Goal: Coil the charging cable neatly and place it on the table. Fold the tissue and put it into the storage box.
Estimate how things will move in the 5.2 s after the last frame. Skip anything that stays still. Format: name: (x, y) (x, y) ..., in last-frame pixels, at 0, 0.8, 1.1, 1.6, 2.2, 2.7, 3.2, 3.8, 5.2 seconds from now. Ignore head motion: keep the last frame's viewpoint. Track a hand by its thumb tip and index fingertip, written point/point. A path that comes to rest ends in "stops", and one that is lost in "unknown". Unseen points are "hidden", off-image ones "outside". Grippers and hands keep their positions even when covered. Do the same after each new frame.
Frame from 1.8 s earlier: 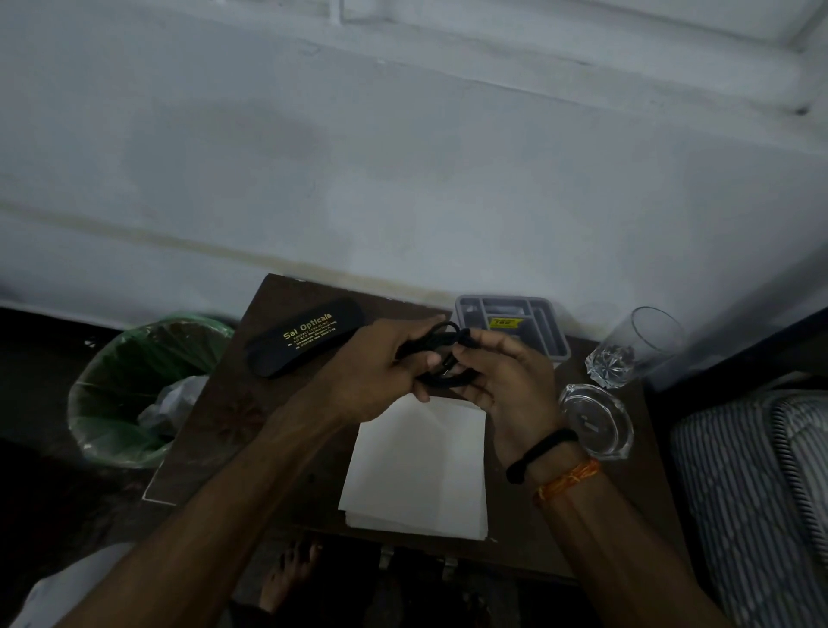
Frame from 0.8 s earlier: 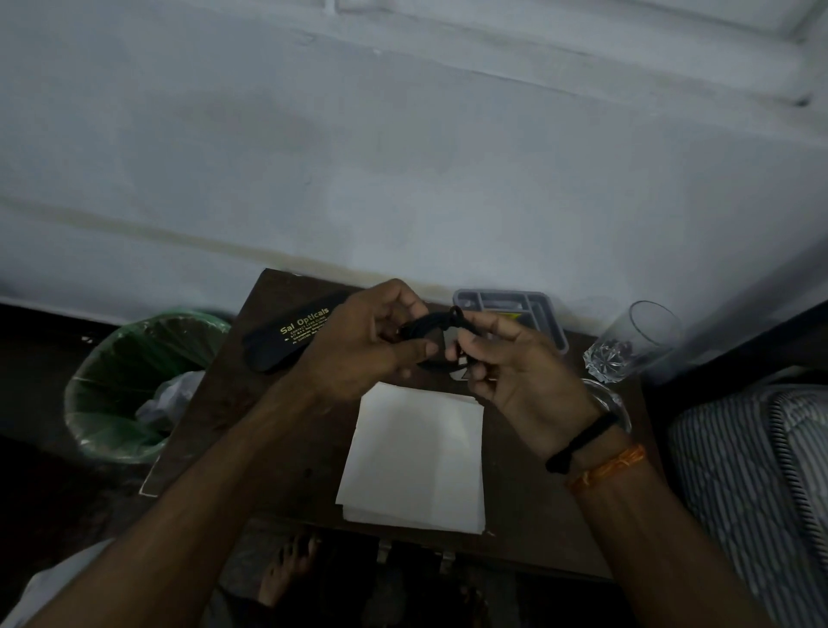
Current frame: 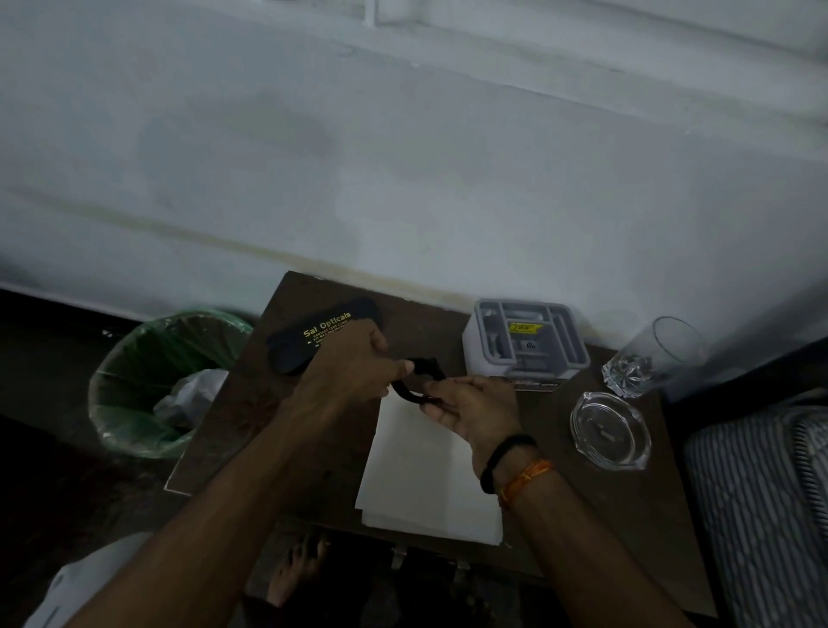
black charging cable: (419, 381) (407, 345) (415, 349) stops
white tissue bunch: (424, 469) (424, 469) (424, 469) (425, 456) (437, 450) (483, 399) (488, 365) (498, 376) (485, 384)
left hand: (408, 363)/(384, 351) (401, 391)/(385, 379) (407, 425)/(397, 380) (409, 416)/(407, 354) (405, 411)/(410, 393) (440, 348)/(446, 335) (478, 364)/(478, 348) (498, 384)/(482, 335) (490, 375)/(458, 333)
right hand: (424, 388)/(437, 385) (422, 359)/(434, 349) (442, 439)/(449, 386) (446, 455)/(458, 404) (464, 436)/(474, 411) (516, 376)/(504, 351) (501, 375)/(503, 327) (514, 400)/(533, 359) (497, 391)/(515, 364)

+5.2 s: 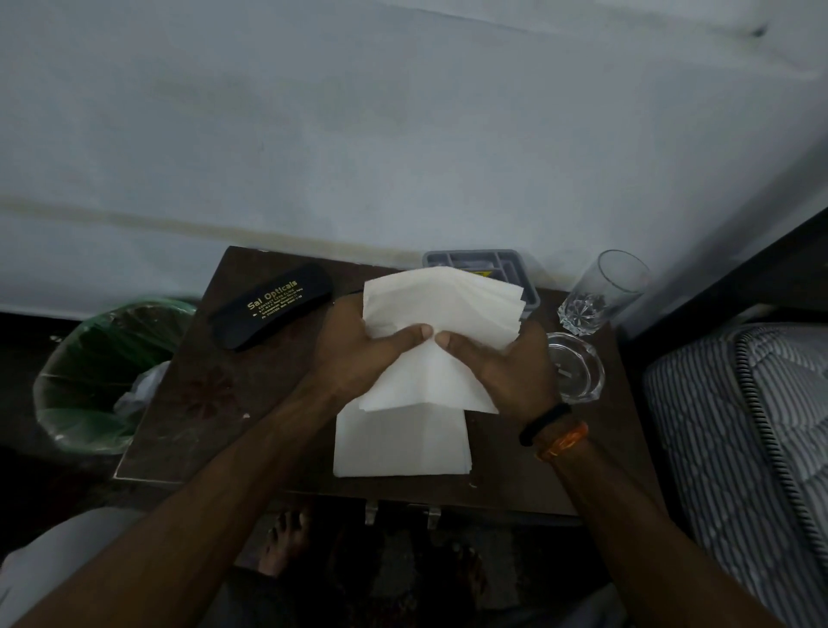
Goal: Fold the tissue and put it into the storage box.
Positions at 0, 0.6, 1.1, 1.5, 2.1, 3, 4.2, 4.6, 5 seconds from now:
white tissue bunch: (435, 334) (431, 323) (404, 323) (392, 320) (441, 319) (523, 324) (577, 226) (524, 205) (494, 201)
grey plastic storage box: (484, 269) (484, 269) (484, 269) (484, 269) (484, 269) (484, 269) (473, 291) (465, 294) (464, 303)
left hand: (433, 322)/(400, 285) (429, 311)/(427, 278) (396, 263)/(447, 297) (418, 286)/(423, 278) (442, 293)/(446, 276) (456, 343)/(446, 307) (443, 330)/(448, 299) (444, 294)/(433, 280) (457, 238)/(450, 224)
right hand: (443, 338)/(459, 309) (430, 335)/(449, 287) (390, 332)/(419, 295) (409, 328)/(440, 305) (416, 333)/(419, 304) (486, 343)/(510, 311) (538, 262)/(556, 238) (503, 229)/(510, 214) (486, 226)/(491, 214)

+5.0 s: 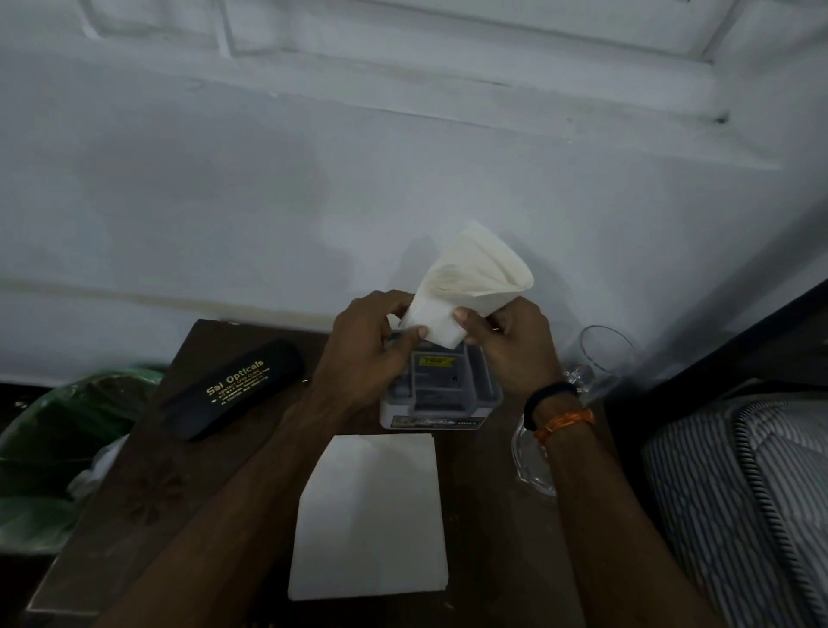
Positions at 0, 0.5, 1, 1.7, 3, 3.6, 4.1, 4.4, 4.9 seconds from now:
white tissue bunch: (466, 282) (470, 286) (451, 289) (453, 292) (449, 316) (445, 322) stops
left hand: (427, 322)/(421, 306) (433, 325)/(428, 326) (425, 332)/(415, 338) (427, 335)/(414, 328) (431, 332)/(419, 329) (430, 328)/(416, 325) (425, 335)/(405, 306) (390, 342)/(376, 366) (394, 343)/(387, 357)
right hand: (459, 307)/(465, 293) (463, 332)/(476, 321) (458, 343)/(467, 338) (454, 343)/(466, 336) (461, 322)/(469, 307) (456, 332)/(464, 314) (468, 347)/(472, 316) (481, 358)/(494, 355) (478, 378)/(485, 380)

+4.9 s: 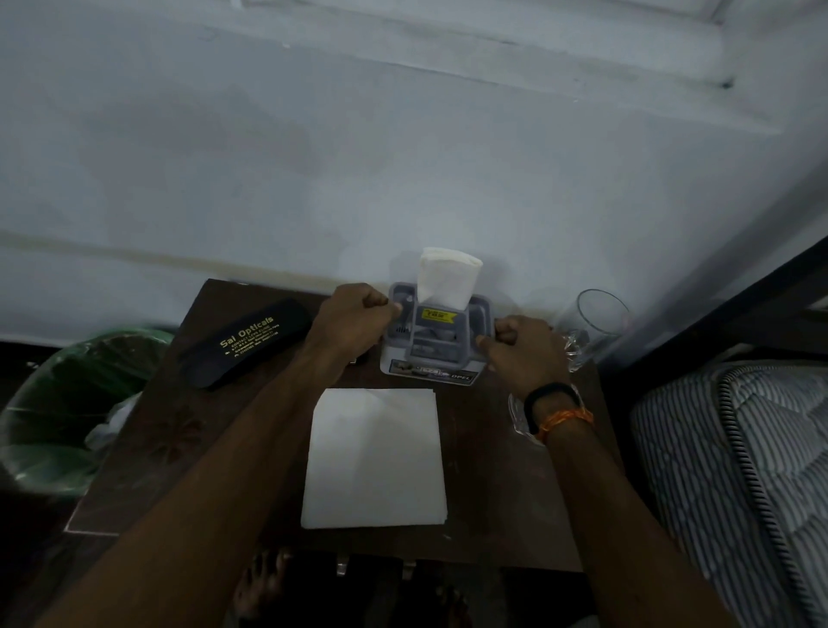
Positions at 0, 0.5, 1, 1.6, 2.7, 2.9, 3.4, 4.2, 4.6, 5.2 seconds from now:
white tissue bunch: (375, 456) (375, 456) (374, 460) (394, 433) (408, 403) (411, 402) (410, 377) stops
grey plastic storage box: (437, 334) (393, 341) stops
left hand: (399, 301)/(393, 315) (367, 449)/(368, 411) (355, 462)/(363, 422) (377, 410)/(369, 373) (391, 412)/(389, 372) (388, 410)/(388, 374) (382, 389)/(389, 356) (386, 362)/(393, 342) (373, 356)/(382, 329) (382, 370)/(389, 336)
right hand: (479, 336)/(485, 339) (414, 435)/(442, 423) (379, 443)/(407, 428) (420, 432)/(415, 391) (413, 417)/(423, 377) (415, 415)/(426, 376) (429, 399)/(429, 363) (423, 384)/(427, 353) (417, 388)/(421, 354) (426, 387)/(425, 349)

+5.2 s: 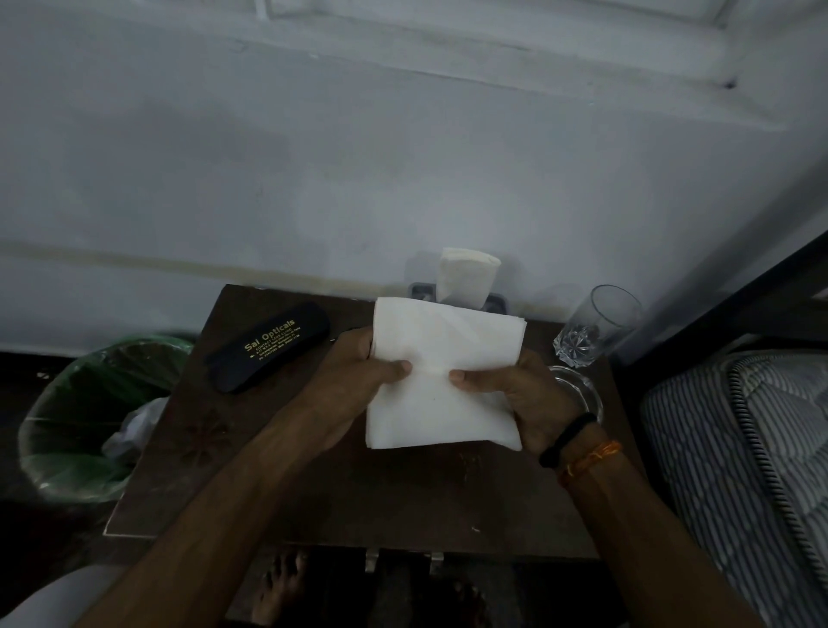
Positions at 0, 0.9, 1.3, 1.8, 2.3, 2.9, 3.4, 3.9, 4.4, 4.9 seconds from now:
white tissue bunch: (444, 373) (457, 380) (454, 373) (450, 373) (455, 371) (449, 379) (433, 330) (450, 355) (420, 378) (452, 337)
left hand: (409, 368)/(413, 335) (383, 371)/(417, 358) (389, 360)/(415, 357) (382, 360)/(413, 358) (383, 356)/(405, 360) (427, 400)/(429, 367) (419, 360)/(410, 336) (437, 373)/(423, 337) (406, 367)/(395, 360) (447, 328)/(408, 313)
right hand: (453, 383)/(448, 347) (489, 368)/(489, 367) (524, 324)/(495, 337) (483, 371)/(474, 346) (484, 374)/(467, 351) (484, 345)/(464, 346) (536, 298)/(489, 327) (455, 363)/(451, 354) (439, 375)/(464, 344) (456, 325)/(455, 335)

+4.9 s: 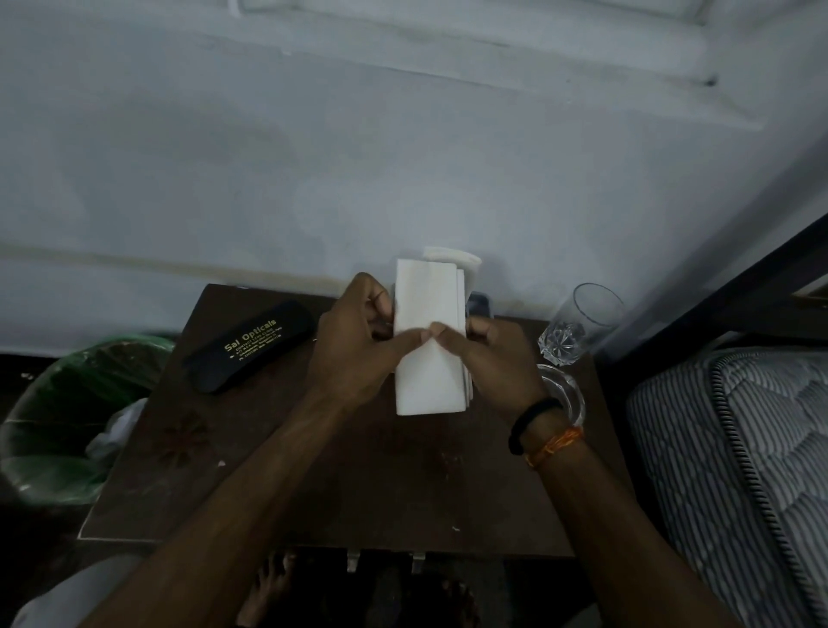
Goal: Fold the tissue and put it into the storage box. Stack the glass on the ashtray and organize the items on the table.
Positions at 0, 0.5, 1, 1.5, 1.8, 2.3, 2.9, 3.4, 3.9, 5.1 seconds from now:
white tissue bunch: (431, 337) (453, 280) (464, 263) (461, 282) (457, 287) (460, 292) (455, 293) (455, 295) (453, 296) (453, 302)
left hand: (425, 328)/(385, 313) (437, 297)/(403, 266) (440, 289)/(425, 287) (432, 311)/(420, 304) (431, 315)/(418, 309) (432, 318)/(418, 311) (439, 304)/(417, 304) (448, 300)/(420, 306) (442, 301)/(417, 310) (427, 440)/(425, 398)
right hand: (436, 324)/(435, 334) (457, 307)/(462, 301) (462, 304)/(476, 300) (457, 315)/(473, 317) (451, 320)/(466, 314) (457, 307)/(470, 308) (458, 302)/(465, 292) (461, 298)/(468, 293) (458, 306)/(466, 292) (585, 327)/(580, 324)

